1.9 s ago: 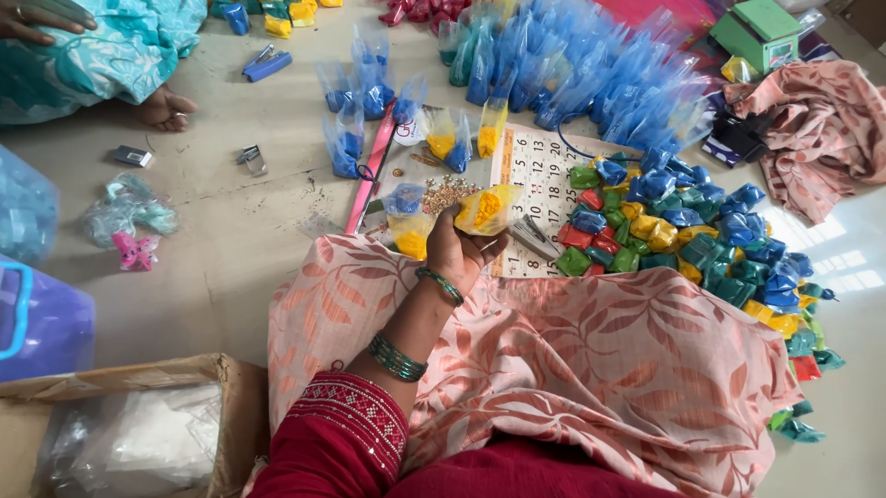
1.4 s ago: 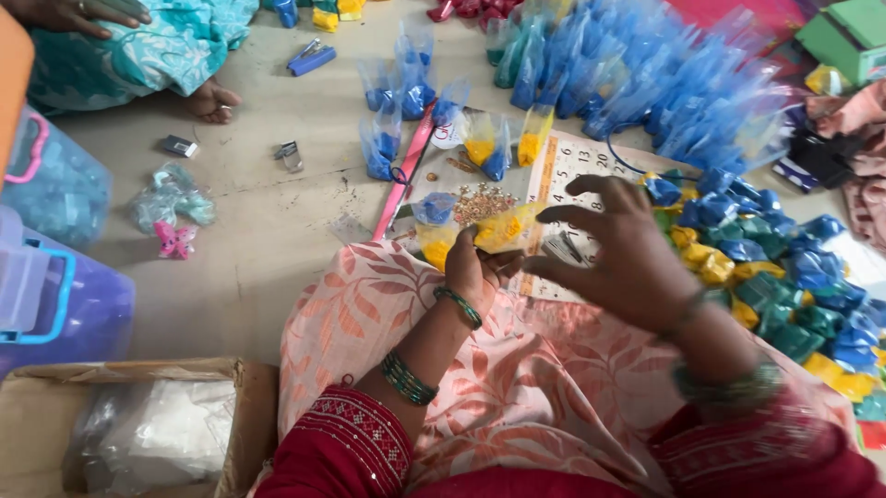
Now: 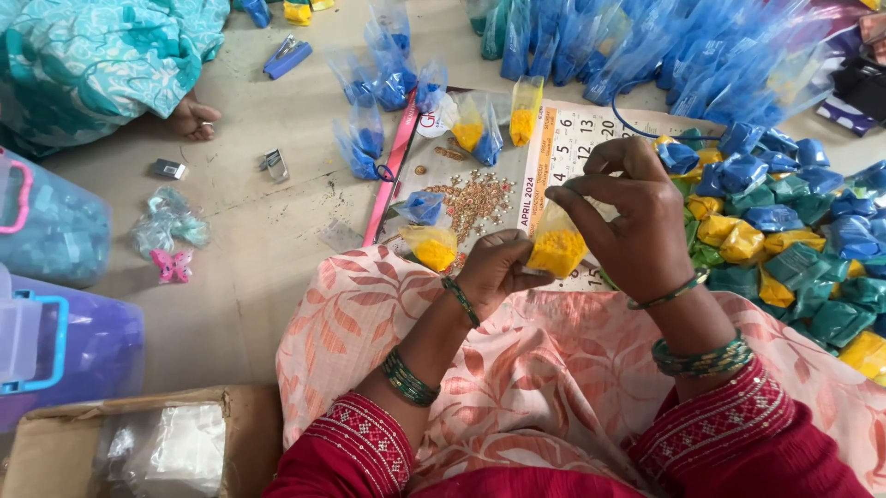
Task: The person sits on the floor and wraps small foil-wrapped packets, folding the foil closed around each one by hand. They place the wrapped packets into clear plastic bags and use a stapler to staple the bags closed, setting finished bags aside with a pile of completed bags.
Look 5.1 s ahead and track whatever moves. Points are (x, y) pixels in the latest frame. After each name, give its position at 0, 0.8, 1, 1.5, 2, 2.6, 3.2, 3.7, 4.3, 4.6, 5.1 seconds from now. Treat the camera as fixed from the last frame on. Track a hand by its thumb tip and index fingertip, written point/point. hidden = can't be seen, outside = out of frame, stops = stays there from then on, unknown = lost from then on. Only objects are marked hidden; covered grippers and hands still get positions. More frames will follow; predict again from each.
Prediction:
clear bag with yellow contents: (556, 249) (540, 242) (528, 233) (535, 240) (540, 244) (551, 256) (549, 229) (533, 251) (544, 230) (523, 234) (516, 252)
left hand: (530, 245)/(526, 253) (520, 235)/(545, 234) (508, 226)/(535, 225) (516, 234)/(538, 228) (525, 241)/(544, 237) (533, 251)/(548, 250) (510, 235)/(516, 228) (531, 232)/(526, 221) (532, 214)/(524, 184) (525, 212)/(525, 206) (494, 212)/(496, 200)
right hand: (559, 200)/(567, 187) (619, 207)/(646, 174) (558, 280)/(574, 251) (549, 282)/(556, 262) (555, 269)/(570, 242) (557, 263)/(575, 256) (575, 218)/(579, 211) (553, 239)/(552, 228) (562, 208)/(569, 168) (542, 220)/(542, 215) (529, 239)/(533, 235)

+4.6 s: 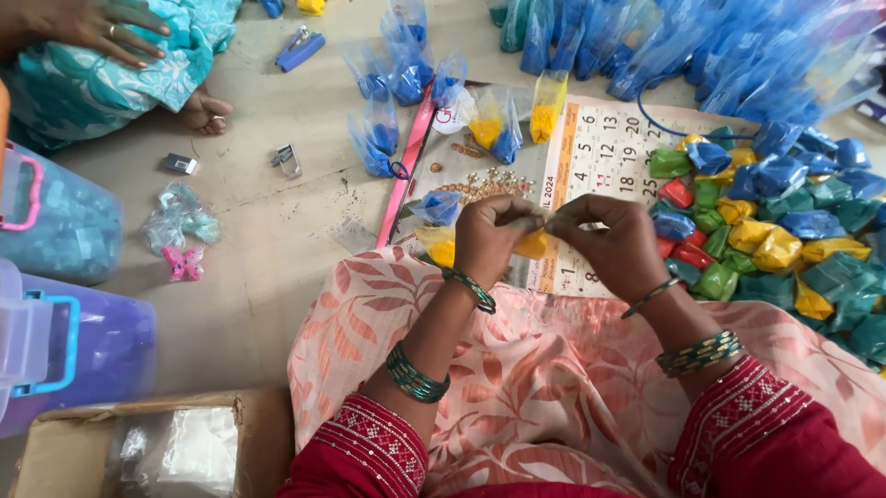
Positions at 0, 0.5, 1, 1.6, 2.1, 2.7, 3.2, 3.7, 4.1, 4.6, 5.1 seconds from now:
clear bag with yellow contents: (536, 242) (529, 260) (536, 254) (533, 251) (528, 235) (542, 246) (547, 258) (542, 250) stops
left hand: (538, 219)/(538, 214) (506, 220)/(508, 207) (508, 226)/(509, 215) (518, 240)/(520, 224) (531, 253)/(529, 210) (541, 228)/(543, 224) (538, 223)/(540, 223) (527, 210)/(525, 214) (530, 211)/(532, 210) (511, 200)/(510, 204) (528, 207)/(530, 209)
right hand: (555, 228)/(556, 223) (541, 247)/(545, 242) (548, 242)/(551, 242) (549, 240)/(550, 240) (557, 228)/(557, 220) (562, 218)/(557, 206) (554, 262)/(552, 227) (554, 252)/(573, 229) (557, 241)/(559, 233) (539, 253)/(555, 233) (557, 237)/(558, 228)

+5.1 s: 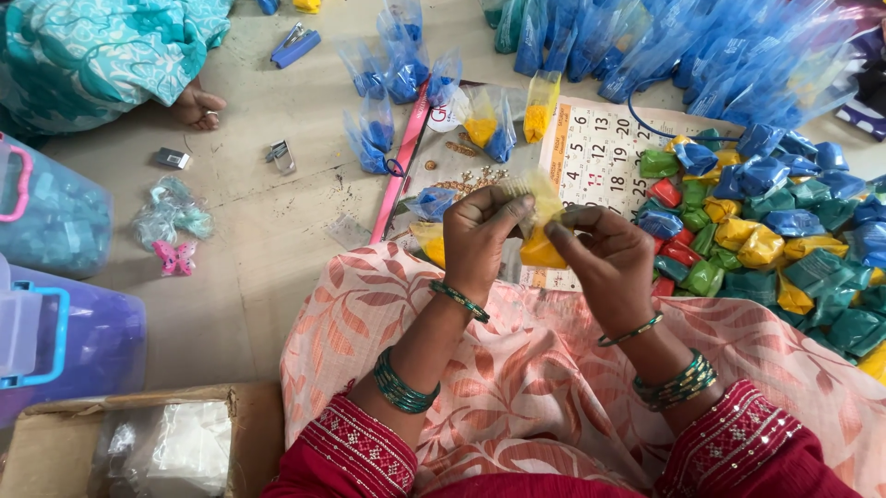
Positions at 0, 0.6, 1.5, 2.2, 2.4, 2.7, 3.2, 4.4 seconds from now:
clear bag with yellow contents: (541, 241) (544, 247) (546, 251) (550, 257) (548, 260) (544, 252) (552, 242) (556, 248)
left hand: (526, 201)/(528, 203) (544, 217)/(542, 202) (540, 220)/(540, 214) (526, 219)/(537, 225) (526, 222)/(538, 231) (524, 205)/(537, 203) (543, 220)/(544, 216) (537, 218)/(551, 216)
right hand: (554, 232)/(555, 223) (568, 226)/(565, 215) (568, 229)/(562, 220) (581, 225)/(574, 225) (589, 224)/(576, 227) (567, 235)/(568, 222) (573, 224)/(578, 197) (573, 224)/(565, 211)

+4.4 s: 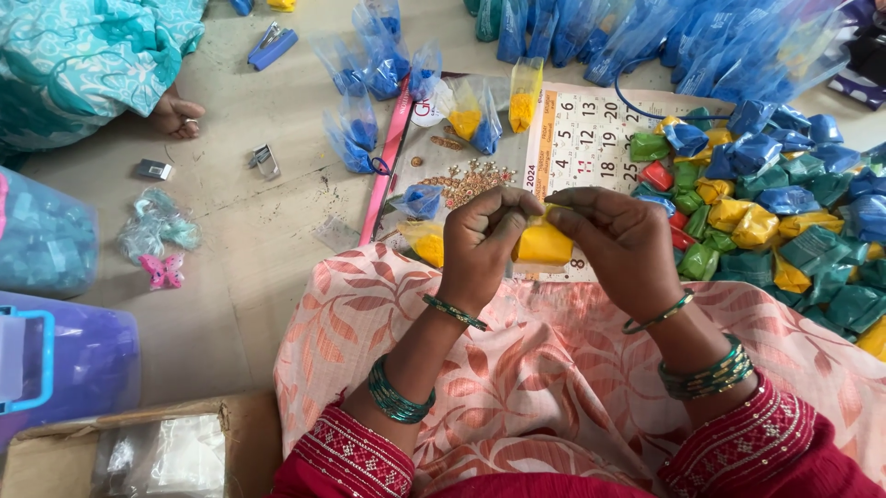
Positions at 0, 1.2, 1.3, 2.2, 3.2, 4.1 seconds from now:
clear bag with yellow contents: (544, 242) (541, 245) (541, 245) (518, 252) (522, 242) (550, 247)
left hand: (523, 212)/(537, 209) (534, 216)/(535, 218) (535, 217)/(537, 218) (497, 201)/(498, 186) (483, 202)/(493, 194) (540, 234)/(545, 224)
right hand: (561, 216)/(553, 203) (559, 222)/(552, 206) (557, 222)/(552, 208) (527, 250)/(528, 248) (534, 239)/(534, 239) (569, 224)/(566, 223)

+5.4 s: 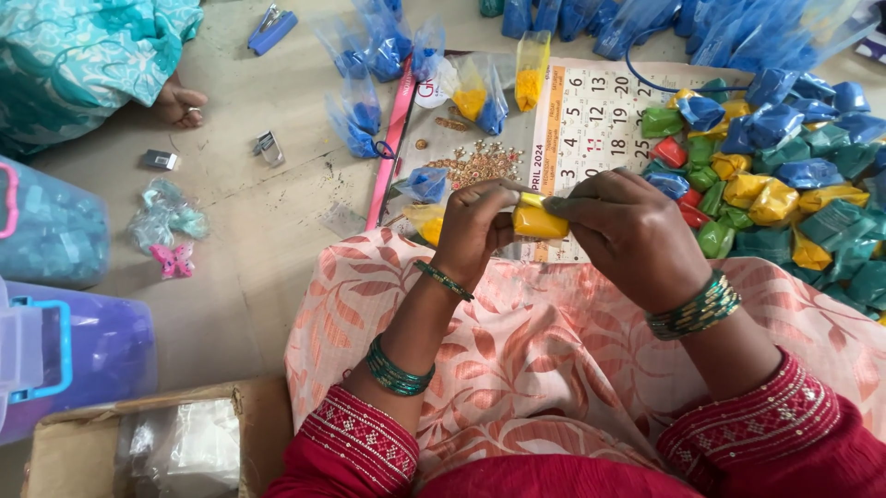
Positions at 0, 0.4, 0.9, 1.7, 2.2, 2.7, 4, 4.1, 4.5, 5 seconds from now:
clear bag with yellow contents: (539, 219) (543, 215) (553, 214) (549, 223) (525, 205) (507, 194) (509, 207) (512, 207) (515, 205) (523, 200)
silver metal stapler: hidden hidden hidden hidden hidden hidden (553, 242) (553, 242) (555, 242) (570, 236)
left hand: (511, 191)/(527, 192) (526, 200)/(529, 194) (543, 213)/(540, 199) (542, 212)/(543, 200) (529, 192)/(533, 185) (520, 181)/(523, 173) (530, 206)/(529, 195) (530, 209)/(529, 199) (532, 211)/(534, 201) (539, 229)/(541, 208)
right hand: (574, 223)/(553, 206) (571, 217)/(550, 198) (565, 218)/(562, 192) (563, 219)/(560, 207) (549, 207)/(551, 193) (547, 197)/(546, 187) (551, 264)/(539, 235) (548, 265)/(538, 233) (544, 262)/(541, 225) (550, 249)/(553, 217)

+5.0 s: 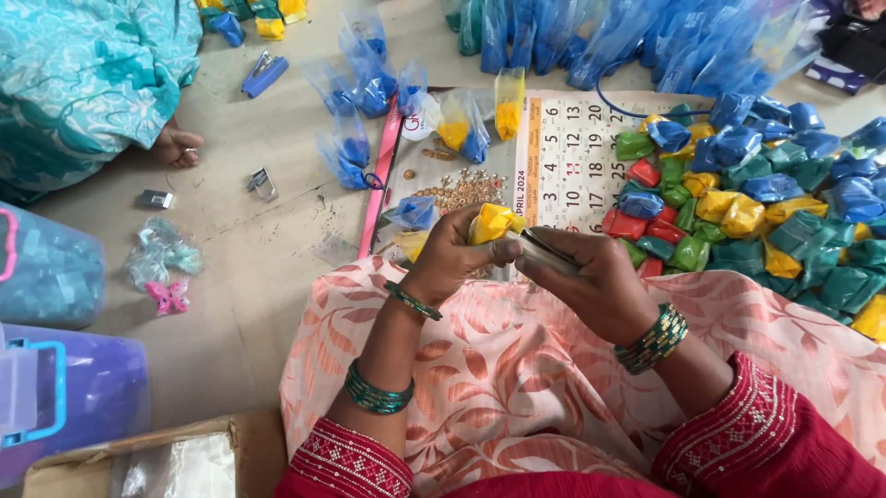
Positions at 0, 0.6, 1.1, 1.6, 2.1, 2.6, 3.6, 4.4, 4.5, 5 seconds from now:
clear bag with yellow contents: (494, 224) (463, 227) (447, 231) (800, 173) (777, 155) stops
silver metal stapler: (547, 255) (509, 259) (532, 262) (547, 264) stops
clear bag with blue contents: (475, 142) (475, 142) (475, 142) (475, 142) (475, 142) (513, 209) (499, 248) (484, 224) (490, 225) (504, 229)
left hand: (516, 250)/(518, 229) (450, 206)/(460, 208) (432, 205)/(448, 215) (455, 211)/(459, 215) (479, 228)/(483, 232) (489, 226)/(490, 226) (472, 224)/(475, 221) (474, 214)/(487, 200) (478, 215)/(490, 197) (479, 213)/(489, 208)
right hand: (528, 268)/(529, 236) (503, 267)/(515, 221) (506, 230)/(517, 225) (811, 171)/(831, 172) (482, 159)/(478, 118) (529, 184)/(532, 193) (519, 232)/(521, 234) (527, 219)/(531, 204) (534, 209)/(539, 197) (539, 209)/(543, 192)

